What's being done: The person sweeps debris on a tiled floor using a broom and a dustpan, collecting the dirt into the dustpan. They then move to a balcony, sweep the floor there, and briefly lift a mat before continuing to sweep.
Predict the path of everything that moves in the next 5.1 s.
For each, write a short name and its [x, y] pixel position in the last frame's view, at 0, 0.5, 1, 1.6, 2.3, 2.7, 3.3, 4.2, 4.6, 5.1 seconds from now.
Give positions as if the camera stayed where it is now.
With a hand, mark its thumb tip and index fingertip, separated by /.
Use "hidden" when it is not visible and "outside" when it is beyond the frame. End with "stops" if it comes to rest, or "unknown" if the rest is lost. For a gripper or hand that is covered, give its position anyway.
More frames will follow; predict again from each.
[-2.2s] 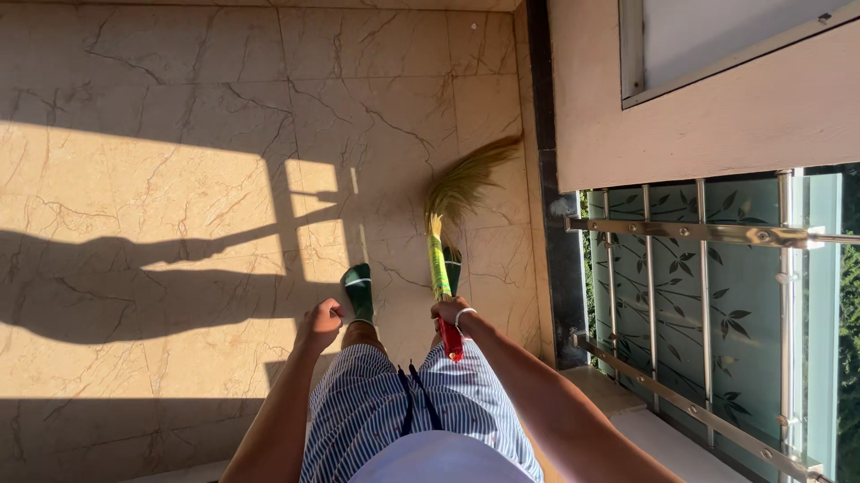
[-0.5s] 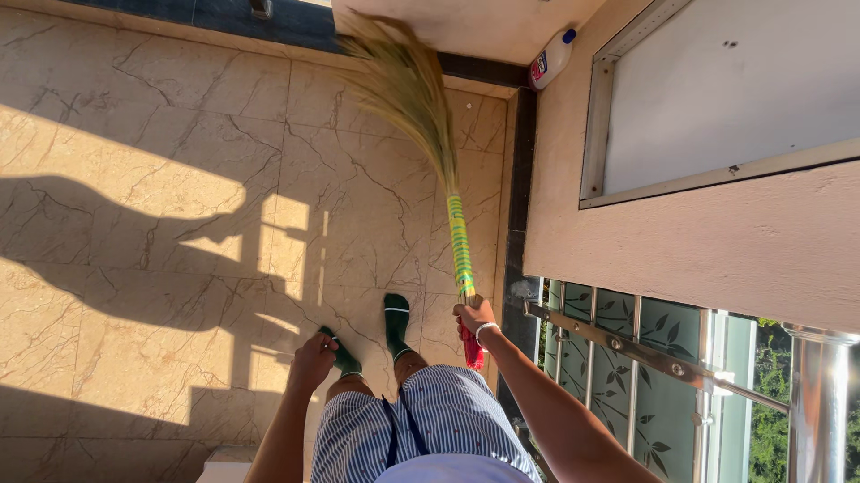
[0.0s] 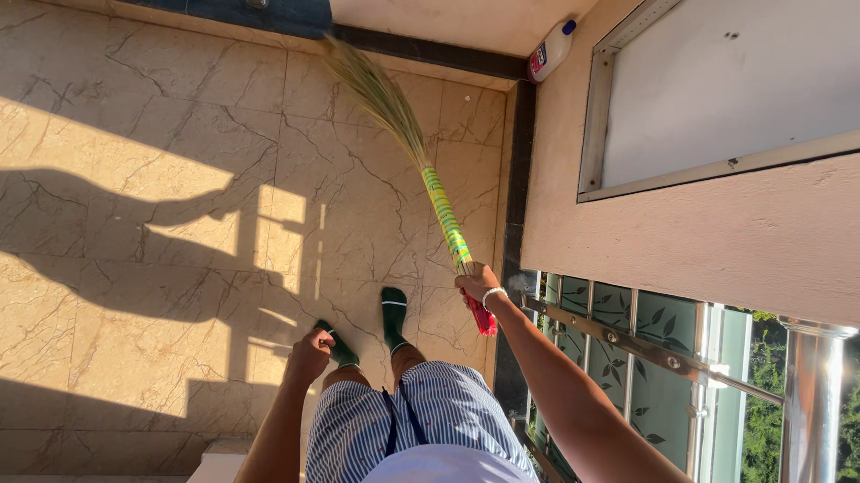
grass broom with green and red handle: [430, 177] [434, 189] [450, 213] [467, 176] [483, 184] [376, 170] [311, 204] [208, 230] [380, 288] [158, 272]
left hand: [325, 345]/[331, 338] [326, 344]/[333, 338] [330, 325]/[336, 317] [328, 326]/[327, 316] [314, 312]/[305, 300] [305, 313]/[298, 306] [278, 386]/[276, 385] [232, 402]/[228, 399] [213, 429]/[209, 425] [190, 459]/[188, 455]
right hand: [458, 282]/[463, 285] [454, 279]/[460, 280] [448, 281]/[452, 285] [440, 245]/[442, 250] [442, 254]/[444, 258] [410, 282]/[416, 285] [333, 250]/[343, 257] [258, 301]/[271, 307] [351, 322]/[352, 337] [222, 346]/[236, 356]

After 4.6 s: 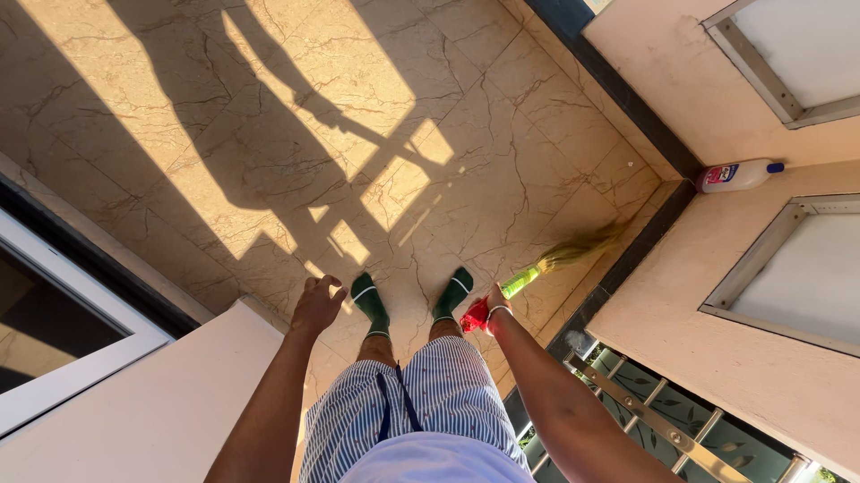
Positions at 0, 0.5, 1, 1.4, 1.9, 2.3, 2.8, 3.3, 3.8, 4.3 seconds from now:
grass broom with green and red handle: [537, 270] [404, 139] [417, 267] [394, 129] [483, 167] [503, 84] [438, 47] [491, 73] outside outside
left hand: [346, 290]/[337, 284] [312, 301]/[305, 296] [303, 306]/[296, 300] [298, 293]/[290, 288] [350, 256]/[341, 254] [420, 189]/[411, 188] [370, 167]/[363, 170] [361, 151]/[356, 154] [360, 139]/[355, 142] [406, 57]/[402, 63]
right hand: [490, 280]/[485, 293] [404, 230]/[404, 245] [384, 292]/[382, 303] [390, 233]/[392, 240] [446, 214]/[455, 216] [473, 189]/[477, 191] [428, 115]/[434, 114] [434, 132]/[435, 133] [419, 16]/[424, 17] outside

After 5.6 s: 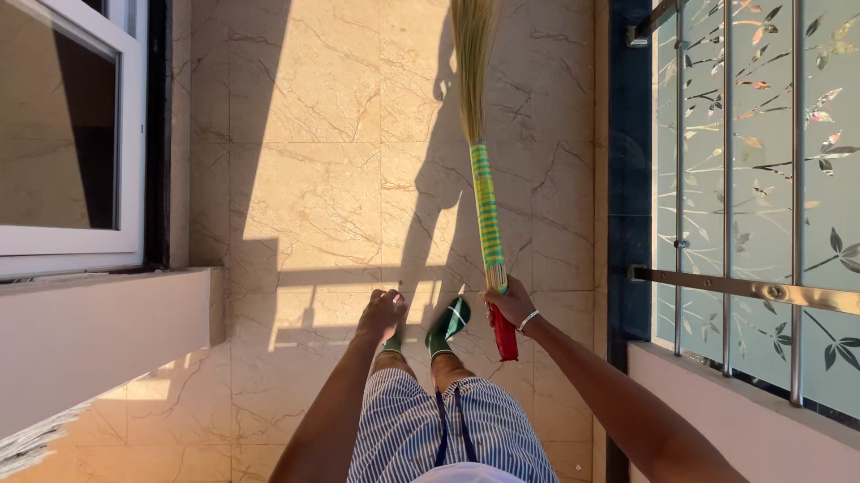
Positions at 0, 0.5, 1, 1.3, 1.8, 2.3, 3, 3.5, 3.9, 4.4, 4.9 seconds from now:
grass broom with green and red handle: [478, 153] [368, 332] [391, 174] [382, 311] [434, 167] [467, 195] [328, 235] [256, 252] [228, 115] [236, 121] [235, 193]
left hand: [404, 305]/[399, 300] [359, 325]/[354, 322] [329, 342]/[325, 341] [360, 321]/[354, 318] [398, 317]/[392, 316] [386, 295]/[381, 292] [306, 282]/[302, 279] [248, 283]/[246, 281] [223, 257]/[226, 257] [211, 194]/[213, 196] [209, 179]/[210, 181]
right hand: [480, 292]/[488, 291] [436, 336]/[446, 319] [445, 252]/[464, 251] [457, 318]/[465, 301] [503, 236]/[515, 228] [522, 228]/[534, 221] [384, 246]/[401, 240] [331, 248]/[352, 248] [288, 172]/[307, 173] [290, 150]/[311, 154] [295, 186]/[316, 185]

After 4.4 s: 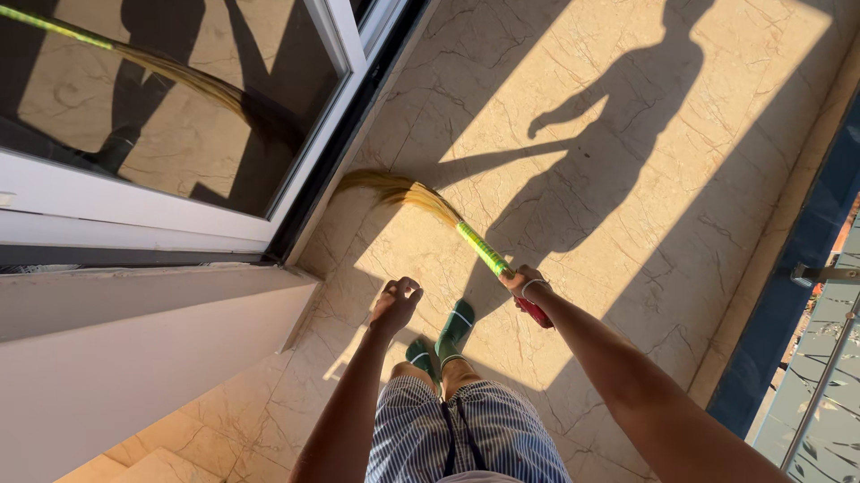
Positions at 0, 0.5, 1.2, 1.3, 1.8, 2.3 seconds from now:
grass broom with green and red handle: [461, 228] [429, 291] [433, 241] [475, 199] [581, 101] [635, 279]
left hand: [421, 294]/[415, 289] [423, 277]/[416, 272] [394, 225]/[387, 221] [396, 216]/[390, 212] [479, 197]/[473, 195] [462, 176]/[461, 172]
right hand: [496, 279]/[511, 289] [491, 319]/[505, 323] [491, 276]/[505, 285] [509, 251]/[519, 261] [535, 194]/[546, 201] [504, 270]/[514, 276]

